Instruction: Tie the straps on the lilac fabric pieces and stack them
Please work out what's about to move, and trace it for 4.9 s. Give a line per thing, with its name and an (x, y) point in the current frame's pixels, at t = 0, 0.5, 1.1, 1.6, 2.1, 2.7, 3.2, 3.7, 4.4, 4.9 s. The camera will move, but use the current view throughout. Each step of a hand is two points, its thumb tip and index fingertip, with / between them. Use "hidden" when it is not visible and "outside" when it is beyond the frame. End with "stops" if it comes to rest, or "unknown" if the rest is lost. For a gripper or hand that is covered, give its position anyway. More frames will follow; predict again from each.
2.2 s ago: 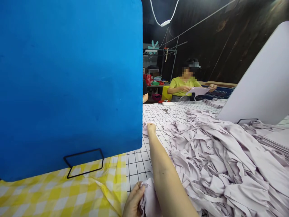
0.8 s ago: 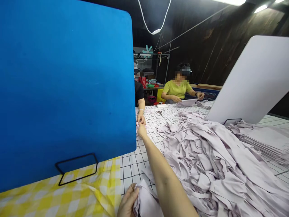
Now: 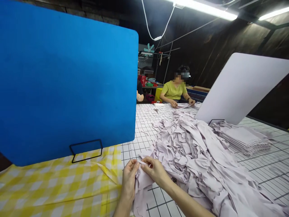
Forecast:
lilac fabric piece: (142, 184) (144, 128) (138, 123) (140, 123) (139, 124) hidden hidden hidden hidden hidden
left hand: (141, 162)/(138, 162) (132, 158)/(129, 156) (133, 162)/(128, 160) (134, 161)/(129, 160) unknown
right hand: (142, 165)/(141, 165) (145, 115)/(145, 116) (138, 122)/(140, 122) (138, 123)/(140, 121) (139, 124)/(140, 120) (228, 199)/(225, 183) outside/(241, 214) outside outside unknown

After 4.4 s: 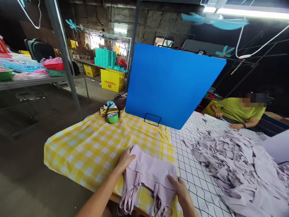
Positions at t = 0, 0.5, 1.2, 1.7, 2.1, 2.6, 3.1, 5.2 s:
stack of lilac strapped tops: (150, 175) (113, 152) (105, 137) stops
lilac fabric piece with straps: (244, 206) (244, 206) (244, 206) (244, 206) (248, 204) (153, 180) (145, 183) (144, 156)
left hand: (134, 155)/(133, 150) (93, 133)/(92, 123) (92, 125)/(91, 120) (115, 162)/(119, 156) unknown
right hand: (167, 173)/(168, 176) (137, 156)/(136, 152) (121, 140)/(122, 139) (161, 162)/(160, 158) (231, 191)/(230, 190) (150, 179)/(147, 173) (165, 183)/(164, 187) (165, 161)/(160, 158)

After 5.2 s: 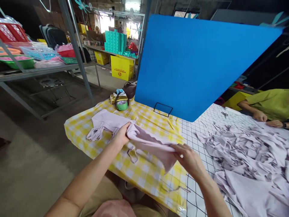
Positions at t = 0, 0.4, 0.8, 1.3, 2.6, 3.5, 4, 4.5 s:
lilac fabric piece with straps: (151, 145) (149, 158) (151, 171) (156, 169) (181, 144) (161, 161) (182, 177) (221, 209)
right hand: (174, 152)/(169, 148) (170, 164)/(168, 171) (172, 178)/(172, 175) (187, 177)/(182, 176) (228, 146)/(227, 144) (177, 155)/(179, 155) unknown

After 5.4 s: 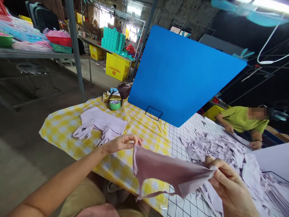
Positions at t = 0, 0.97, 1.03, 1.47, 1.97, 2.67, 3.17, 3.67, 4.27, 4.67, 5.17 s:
lilac fabric piece with straps: (169, 171) (159, 177) (152, 172) (144, 159) (147, 153) (149, 152) (149, 152) (149, 152) (149, 152) (150, 151) (152, 151)
left hand: (137, 146)/(136, 148) (131, 143)/(136, 141) (131, 140)/(136, 139) (130, 138)/(135, 136) (134, 141)/(139, 134) (132, 148)/(133, 138) (133, 147)/(133, 133) (154, 181)/(157, 167) (157, 184)/(158, 166) stops

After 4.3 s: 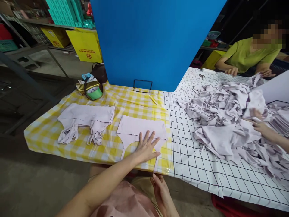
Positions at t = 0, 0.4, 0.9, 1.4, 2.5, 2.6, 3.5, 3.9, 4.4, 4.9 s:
left hand: (161, 154)/(159, 138) (160, 154)/(158, 137) (160, 154)/(158, 137) (179, 156)/(179, 163) (151, 135)/(152, 137) (152, 135)/(153, 136) (152, 134)/(153, 136) (153, 137)/(154, 137) (150, 144)/(154, 137) (136, 137)/(143, 129)
right hand: (154, 175)/(155, 172) (158, 183)/(154, 189) (192, 181)/(191, 181) (179, 151)/(174, 149) (159, 137)/(155, 138) (158, 135)/(155, 136) (156, 134)/(152, 134) (156, 136)/(153, 137) (162, 169)/(161, 159) (151, 175)/(147, 171)

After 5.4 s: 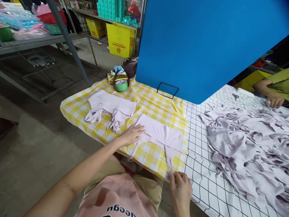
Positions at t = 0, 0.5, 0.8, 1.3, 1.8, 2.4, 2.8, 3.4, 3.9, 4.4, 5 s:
left hand: (140, 137)/(146, 132) (142, 147)/(147, 132) (143, 147)/(147, 132) (143, 142)/(148, 133) (153, 146)/(153, 148) (148, 142)/(147, 146) (146, 136)/(147, 137) (150, 132)/(149, 132) stops
right hand: (171, 172)/(171, 176) (126, 163)/(125, 160) (135, 179)/(133, 181) (158, 162)/(155, 154) (151, 145)/(151, 155) (148, 144)/(149, 141) (152, 137)/(151, 141) (154, 132)/(152, 135) (155, 132)/(152, 133) stops

